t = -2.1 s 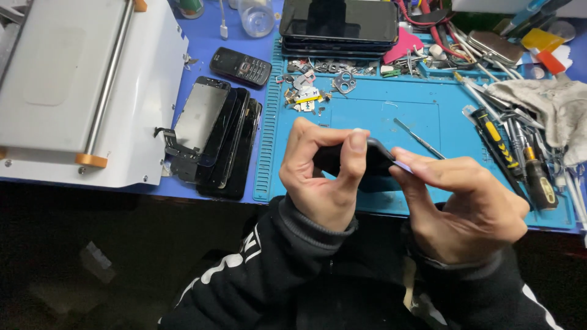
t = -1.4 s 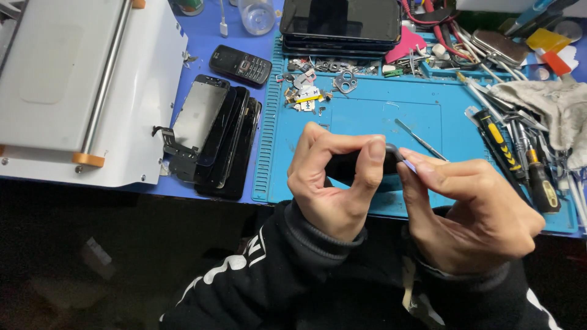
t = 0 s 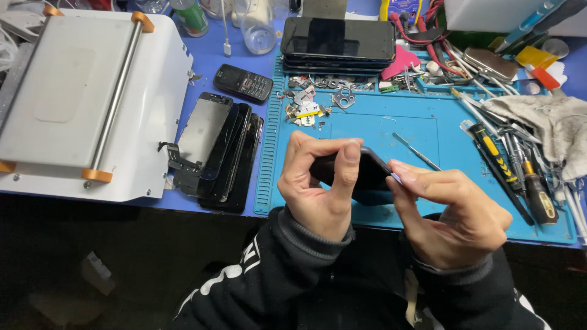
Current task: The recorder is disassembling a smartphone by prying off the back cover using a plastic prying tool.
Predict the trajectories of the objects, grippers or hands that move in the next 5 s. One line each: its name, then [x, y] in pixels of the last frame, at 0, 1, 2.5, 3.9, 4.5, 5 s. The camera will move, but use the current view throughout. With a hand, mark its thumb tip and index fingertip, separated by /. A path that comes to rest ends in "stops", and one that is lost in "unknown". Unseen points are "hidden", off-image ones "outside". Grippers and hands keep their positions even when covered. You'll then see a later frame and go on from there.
dark gray smartphone: [356, 171] [352, 181] [354, 179] [349, 184] stops
left hand: [357, 147]/[353, 147] [374, 160]/[361, 163] [374, 159]/[363, 162] [368, 161]/[355, 167] [374, 163]/[361, 168] [376, 166]/[365, 170]

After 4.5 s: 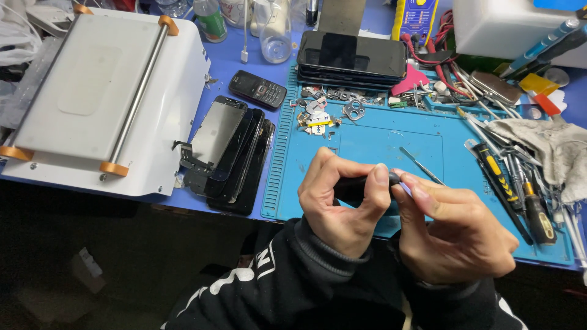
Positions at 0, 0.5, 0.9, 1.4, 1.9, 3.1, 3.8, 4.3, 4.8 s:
dark gray smartphone: [360, 191] [361, 191] [364, 193] [368, 195] [373, 195] [406, 195] [405, 192] stops
purple plastic prying pick: [405, 189] [408, 189] [410, 190] [417, 191] [418, 192] [447, 200] [444, 196] stops
left hand: [385, 169]/[372, 174] [387, 172]/[376, 176] [391, 174]/[377, 176] [395, 176]/[384, 175] [398, 178]/[388, 176] [430, 185]/[422, 188] [427, 178]/[419, 181] [424, 177]/[417, 181] [419, 175]/[411, 184]
right hand: [401, 177]/[420, 190] [400, 181]/[423, 195] [402, 178]/[423, 198] [409, 186]/[437, 197] [414, 181]/[434, 200] [436, 194]/[461, 212] [437, 190]/[461, 206] [437, 187]/[460, 203] [436, 187]/[457, 203]

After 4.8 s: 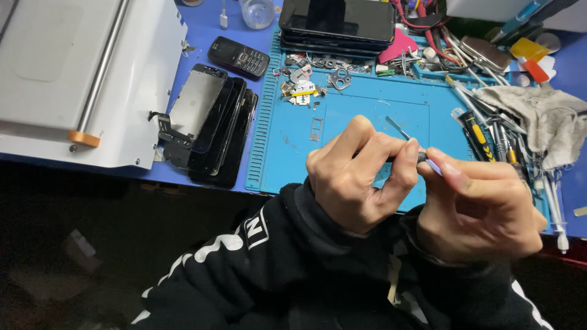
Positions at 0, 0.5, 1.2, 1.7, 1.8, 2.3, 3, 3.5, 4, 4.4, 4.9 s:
dark gray smartphone: [393, 162] [397, 164] [396, 164] [395, 163] [397, 163] [432, 145] [444, 141] [435, 155] [428, 167] [429, 164] [420, 156]
purple plastic prying pick: [434, 167] [433, 171] [429, 172] [425, 172] [431, 170] [460, 150] [458, 146] [442, 144] [459, 183] [472, 180] [461, 168]
left hand: [413, 143]/[404, 153] [416, 147]/[404, 157] [413, 148]/[405, 163] [409, 166]/[407, 160] [411, 164]/[407, 158] [420, 133]/[414, 141] [436, 125]/[424, 141] [431, 124]/[424, 138] [426, 173]/[416, 164] [416, 166]/[411, 162] [414, 143]/[398, 149]
right hand: [429, 157]/[451, 173] [436, 165]/[452, 175] [436, 164]/[439, 164] [433, 159]/[436, 164] [440, 162]/[439, 168] [469, 152]/[474, 152] [466, 142]/[473, 143] [445, 134]/[457, 140] [462, 184]/[476, 182] [470, 183]/[492, 177] [450, 175]/[464, 171]

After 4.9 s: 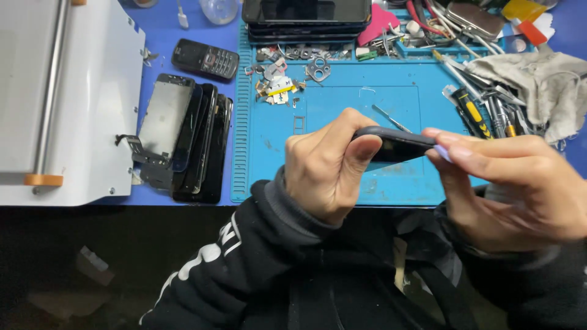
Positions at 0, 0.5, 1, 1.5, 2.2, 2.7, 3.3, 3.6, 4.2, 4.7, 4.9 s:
dark gray smartphone: [394, 146] [383, 145] [357, 154] [355, 165] [356, 169] [353, 168] [331, 169] [328, 170] stops
purple plastic prying pick: [442, 152] [423, 155] [442, 156] [426, 166] [440, 172] [427, 171] [407, 170] [399, 174] [392, 177] [395, 171] [402, 168]
left hand: [380, 136]/[370, 140] [399, 148]/[374, 145] [382, 148]/[410, 114] [387, 167]/[411, 117] [410, 183]/[391, 151] [410, 182]/[386, 163] [394, 181]/[363, 167] [389, 186]/[363, 162] [374, 196]/[362, 160] [376, 174]/[359, 160] [375, 179]/[358, 164]
right hand: [432, 160]/[444, 156] [417, 149]/[440, 152] [432, 154]/[456, 163] [421, 166]/[439, 173] [436, 167]/[461, 172] [418, 170]/[439, 177] [401, 172]/[420, 172] [395, 176]/[410, 179] [389, 179]/[399, 180] [388, 176]/[399, 177] [395, 171]/[412, 172]

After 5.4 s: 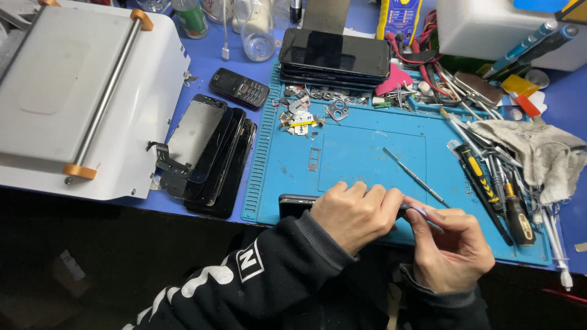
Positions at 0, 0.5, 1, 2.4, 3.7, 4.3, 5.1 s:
dark gray smartphone: [342, 207] [342, 208] [341, 213] [344, 215] [342, 218] [345, 199] [356, 199]
purple plastic prying pick: [418, 210] [415, 213] [416, 221] [410, 226] [412, 229] [441, 221] [422, 216]
left hand: [386, 208]/[377, 205] [387, 207]/[377, 207] [393, 209]/[387, 202] [387, 208]/[380, 216] [391, 209]/[379, 219] [411, 215]/[363, 204] [417, 217]/[374, 199]
right hand: [412, 213]/[429, 216] [410, 217]/[424, 222] [410, 222]/[428, 228] [407, 221]/[422, 236] [405, 223]/[423, 236] [440, 219]/[459, 224] [414, 212]/[437, 214]

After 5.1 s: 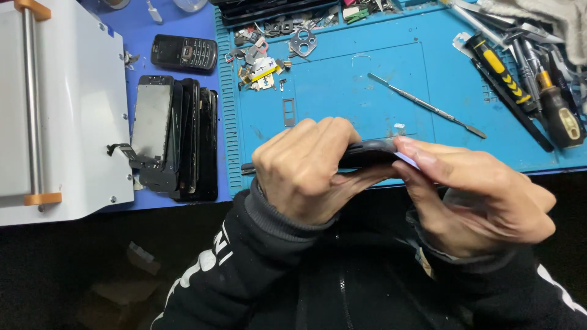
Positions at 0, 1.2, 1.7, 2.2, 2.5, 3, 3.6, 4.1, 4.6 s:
purple plastic prying pick: [407, 159] [408, 146] [406, 145] [412, 142] [411, 150] [401, 155] [405, 154] [413, 151] [412, 153]
left hand: [402, 162]/[341, 154] [374, 146]/[361, 152] [373, 144]/[363, 147] [376, 143]/[364, 153] [384, 143]/[367, 149] [390, 151]/[364, 152] [377, 140]/[368, 146] [380, 143]/[374, 141] [379, 143]/[369, 148]
right hand: [398, 156]/[425, 153] [403, 150]/[418, 156] [401, 149]/[414, 156] [409, 140]/[426, 153] [407, 149]/[426, 159] [398, 155]/[415, 161] [402, 152]/[417, 164] [404, 146]/[424, 161] [407, 151]/[426, 167]

